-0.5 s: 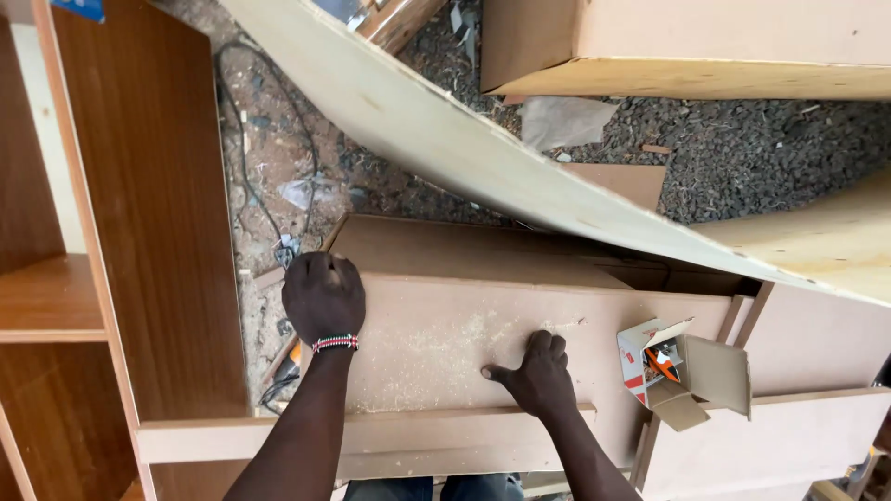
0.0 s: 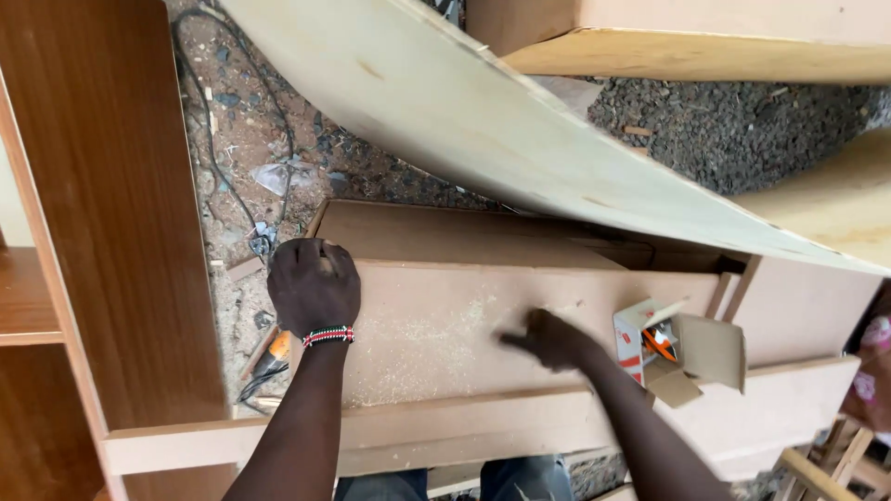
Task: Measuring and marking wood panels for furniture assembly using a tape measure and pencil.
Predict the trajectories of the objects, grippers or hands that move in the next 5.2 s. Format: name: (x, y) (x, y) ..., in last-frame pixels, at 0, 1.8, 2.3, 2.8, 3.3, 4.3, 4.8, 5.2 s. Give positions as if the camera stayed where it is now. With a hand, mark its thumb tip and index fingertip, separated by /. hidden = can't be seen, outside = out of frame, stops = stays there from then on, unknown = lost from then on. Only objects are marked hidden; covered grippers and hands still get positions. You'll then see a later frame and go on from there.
metal boring drill bit with red head: hidden (472, 191) (531, 242) outside outside outside outside outside
left hand: (321, 244)/(320, 249) (303, 230)/(308, 234) (335, 239)/(328, 241) (465, 324)/(434, 291) outside outside outside outside
right hand: (506, 330)/(539, 319) (473, 197)/(465, 191) (553, 261)/(569, 227) outside outside outside outside outside

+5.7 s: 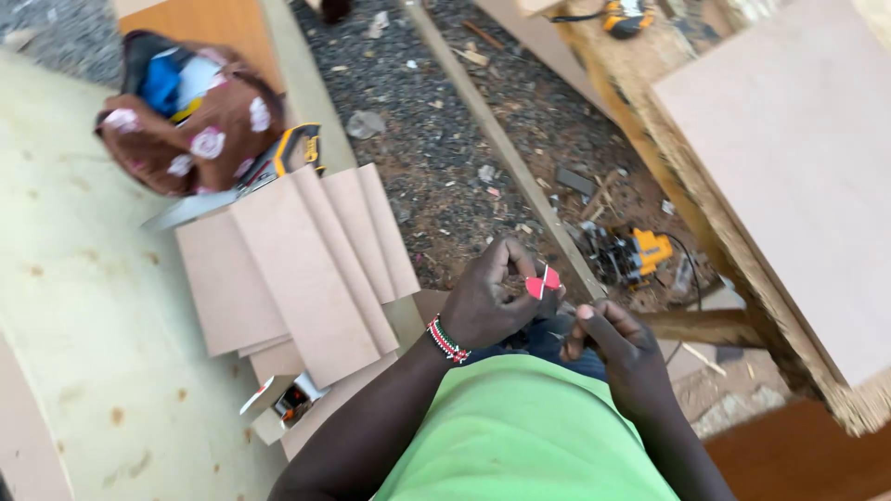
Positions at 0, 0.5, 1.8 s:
metal boring drill bit with red head: (542, 284) (401, 275) (735, 418)
left hand: (547, 283)/(526, 275) (429, 245)/(396, 262) (780, 438)/(725, 426)
right hand: (584, 311)/(583, 339) (558, 294)/(558, 319) outside

